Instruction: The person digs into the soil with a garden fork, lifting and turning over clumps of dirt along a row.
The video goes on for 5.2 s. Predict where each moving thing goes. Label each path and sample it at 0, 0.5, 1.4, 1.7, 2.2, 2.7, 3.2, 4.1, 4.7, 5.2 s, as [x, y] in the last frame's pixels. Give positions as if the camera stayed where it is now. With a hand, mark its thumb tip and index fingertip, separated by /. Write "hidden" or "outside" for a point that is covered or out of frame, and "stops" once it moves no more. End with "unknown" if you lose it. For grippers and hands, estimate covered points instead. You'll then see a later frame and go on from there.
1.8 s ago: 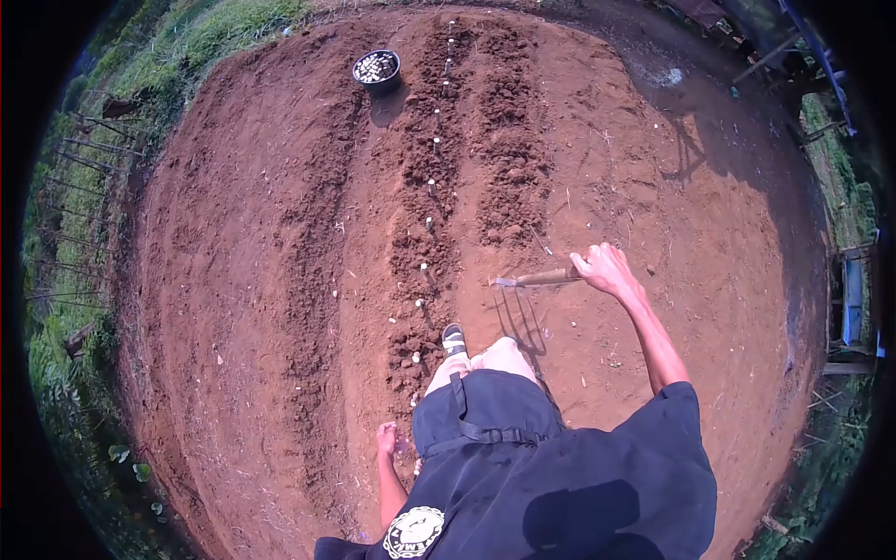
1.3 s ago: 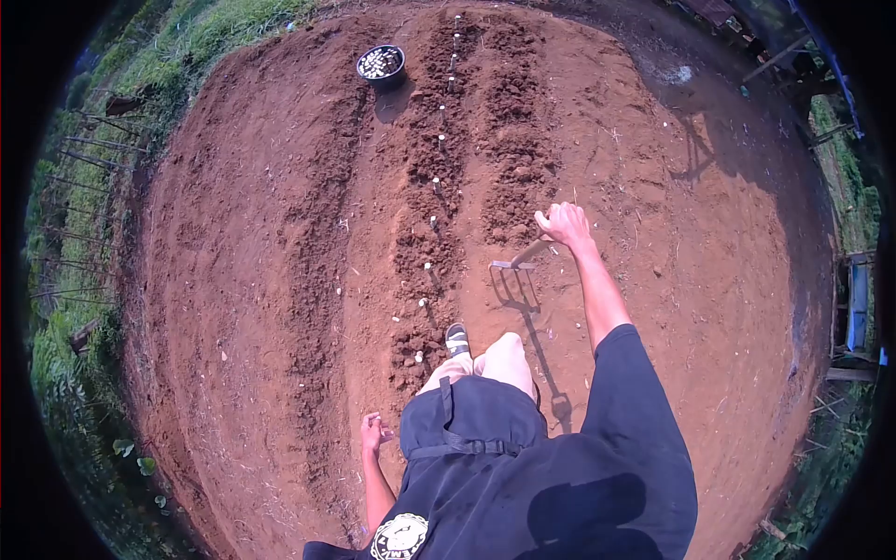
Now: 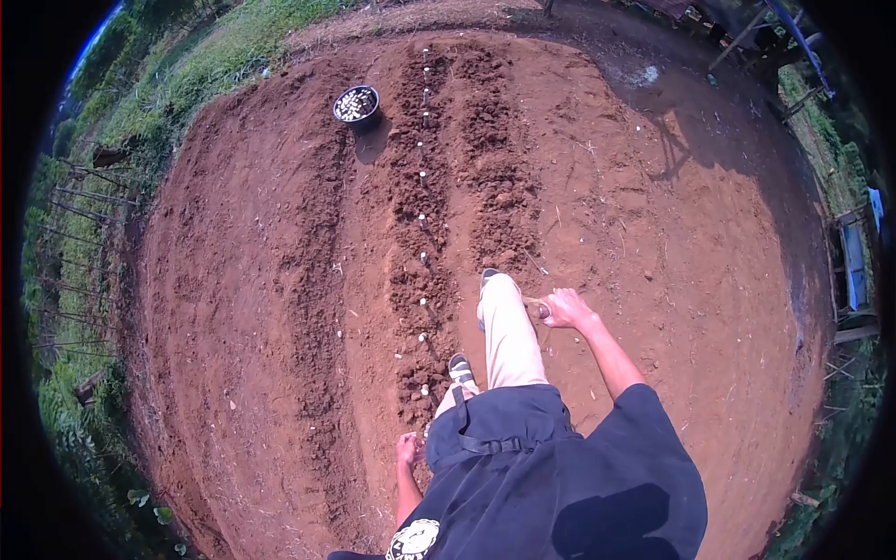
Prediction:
garden fork with wooden shaft: [531, 301] [538, 297] [505, 310] [497, 304] [501, 294] [525, 289] [530, 320] [511, 356] [516, 355] [547, 337]
left hand: [414, 435]/[414, 433] [407, 408]/[406, 406] [380, 464]/[378, 460] [403, 469]/[402, 467] [399, 443]/[398, 441] [416, 399]/[414, 396] [408, 418]/[405, 413] [524, 366]/[518, 371] [526, 372]/[522, 373] [552, 350]/[548, 351]
right hand: [546, 315]/[551, 310] [549, 315]/[552, 309] [510, 315]/[507, 304] [512, 316]/[507, 307] [513, 315]/[510, 307] [543, 321]/[538, 310] [535, 372]/[535, 361] [519, 439]/[520, 440] [521, 444]/[522, 443] [573, 409]/[580, 409]

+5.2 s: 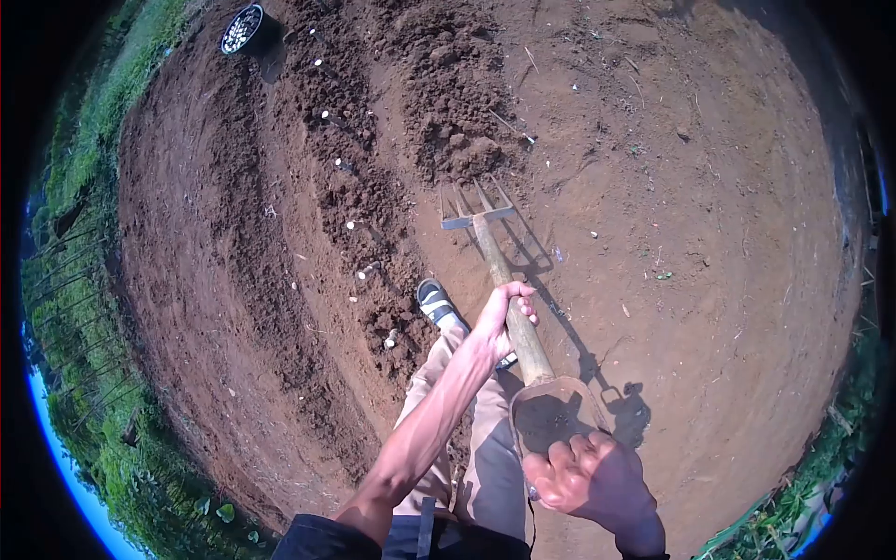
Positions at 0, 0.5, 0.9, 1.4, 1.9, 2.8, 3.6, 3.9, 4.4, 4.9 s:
garden fork with wooden shaft: [501, 276] [449, 246] [431, 215] [435, 190] [478, 177] [551, 177] [526, 249] [520, 300] [519, 331] [521, 343]
left hand: [528, 290]/[521, 293] [502, 265]/[505, 272] [484, 228]/[496, 239] [444, 208]/[473, 221] [430, 229]/[476, 242] [557, 264]/[544, 306] [531, 332]/[535, 329] [546, 397]/[548, 398] [435, 463]/[433, 450] [403, 495]/[407, 490]
right hand: [553, 465]/[566, 473] [505, 435]/[508, 442] [473, 349]/[467, 329] [436, 230]/[412, 195] [513, 296]/[496, 237] [581, 324]/[585, 320] [554, 353]/[558, 347] [561, 413]/[564, 406] [556, 450]/[557, 444] [547, 451]/[548, 446]

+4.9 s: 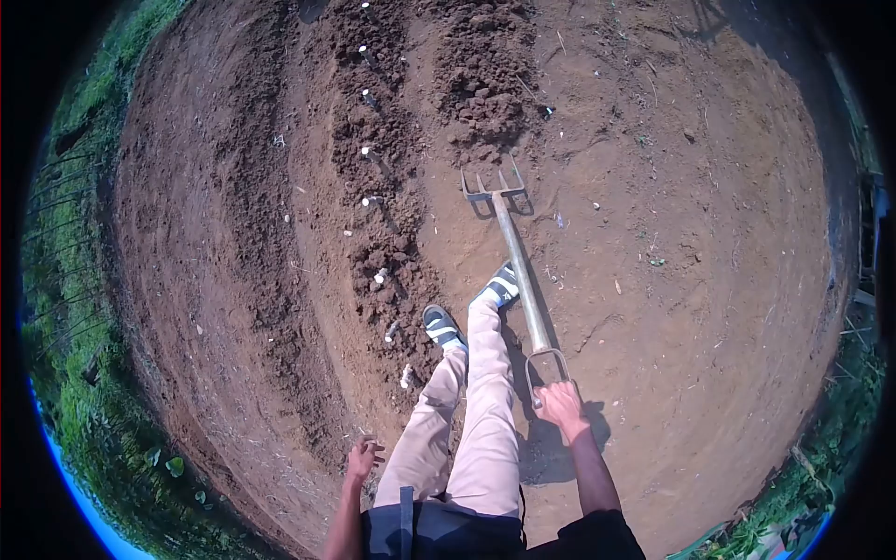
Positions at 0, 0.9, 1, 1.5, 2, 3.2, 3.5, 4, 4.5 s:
garden fork with wooden shaft: [524, 277] [493, 327] [497, 349] [477, 243] [510, 241] [525, 184] [516, 189] [496, 226] [494, 285]
left hand: [371, 442]/[375, 438] [384, 453]/[388, 452] [389, 458]/[393, 457] [389, 462]/[393, 459] [375, 437]/[378, 431] [343, 258]/[339, 245] [274, 361]/[272, 343] [324, 423]/[322, 409] [322, 435]/[322, 422]
right hand: [540, 400]/[542, 394] [632, 502]/[720, 435] unknown

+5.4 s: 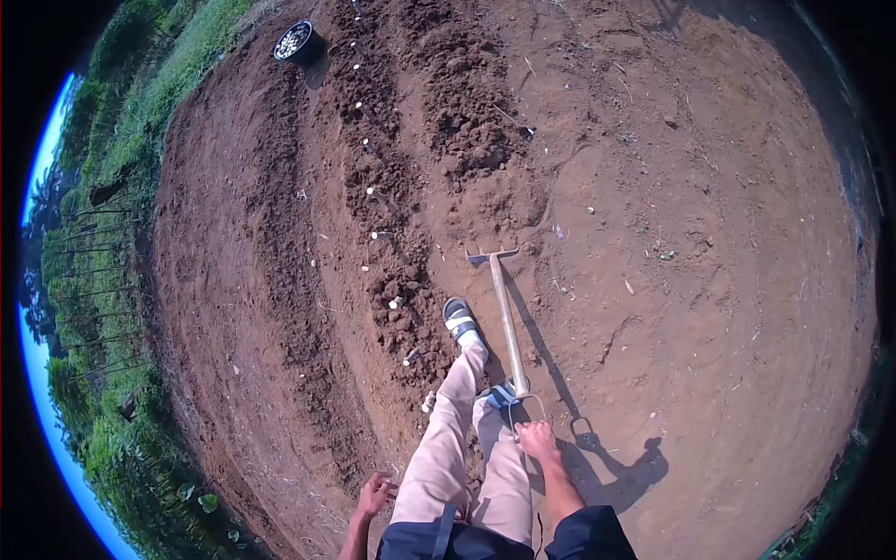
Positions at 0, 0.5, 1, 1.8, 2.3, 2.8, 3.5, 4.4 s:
garden fork with wooden shaft: [507, 322] [509, 326] [513, 327] [430, 326] [456, 385] [528, 468] outside [454, 315]
left hand: [389, 480]/[390, 472] [387, 458]/[387, 455] [384, 484]/[385, 481] [361, 450]/[366, 443] [355, 440]/[358, 433] [419, 511]/[422, 506] [390, 500]/[395, 496] [303, 512]/[303, 506]
right hand: [519, 433]/[522, 426] [527, 436]/[528, 434] [530, 438]/[532, 437] [475, 388]/[499, 356] [491, 450]/[516, 424] [553, 513]/[564, 493] outside [489, 340]/[518, 322]

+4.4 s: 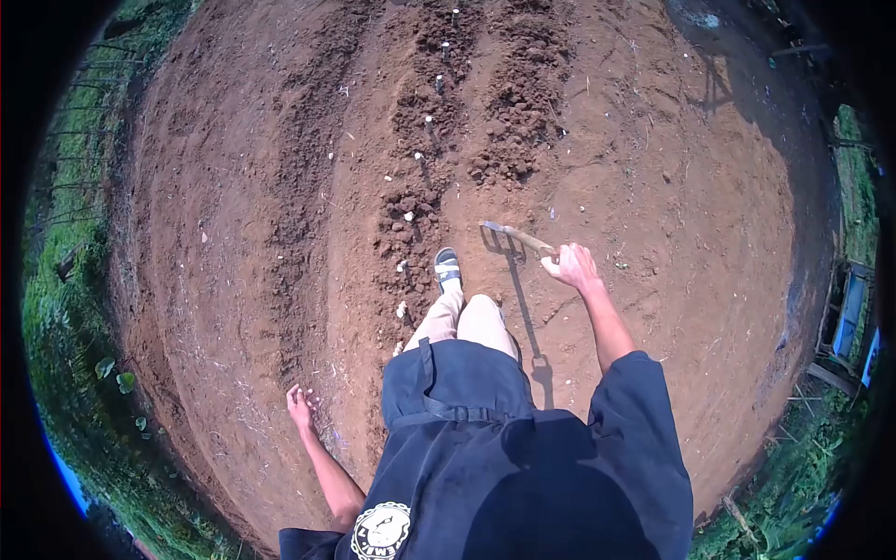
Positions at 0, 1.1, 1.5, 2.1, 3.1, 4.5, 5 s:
garden fork with wooden shaft: [526, 239] [527, 229] [503, 237] [512, 281] [489, 306] [545, 307] [549, 332]
left hand: [300, 384]/[299, 379] [354, 322]/[353, 318] [320, 336]/[319, 329] [336, 371]/[336, 364] [379, 370]/[376, 366] [390, 401]/[390, 397] [422, 446]/[421, 442]
right hand: [548, 260]/[561, 257] [516, 255]/[524, 254] [497, 251]/[508, 249] [482, 306]/[491, 306] [478, 379]/[483, 382] [553, 325]/[565, 319] [549, 364]/[551, 354]

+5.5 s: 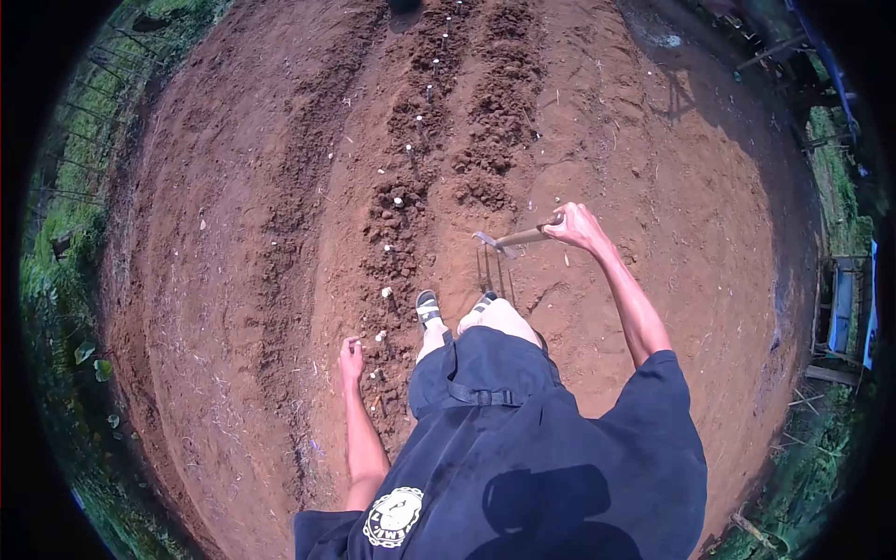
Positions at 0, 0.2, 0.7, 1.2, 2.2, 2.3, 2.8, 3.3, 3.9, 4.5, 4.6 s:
garden fork with wooden shaft: [522, 237] [534, 235] [521, 209] [496, 229] [502, 223] [504, 221] [493, 214] [489, 236] [496, 282] [486, 301] [483, 305]
left hand: [357, 342]/[357, 338] [386, 327]/[385, 323] [428, 276]/[430, 273] [488, 265]/[489, 238] [497, 249]/[492, 246] [496, 249]/[492, 245] [478, 238]/[475, 235] [474, 268]/[473, 263] [482, 337]/[472, 302] [495, 286]/[490, 291] [493, 294]/[490, 295]
right hand: [546, 231]/[556, 225] [579, 226]/[588, 221] [567, 228]/[579, 222] [498, 254]/[504, 250] [510, 253]/[511, 251] [513, 252]/[511, 248] [491, 240]/[490, 239] [486, 270]/[488, 268] [501, 357]/[503, 352] [493, 381]/[493, 382] [490, 388]/[492, 387]

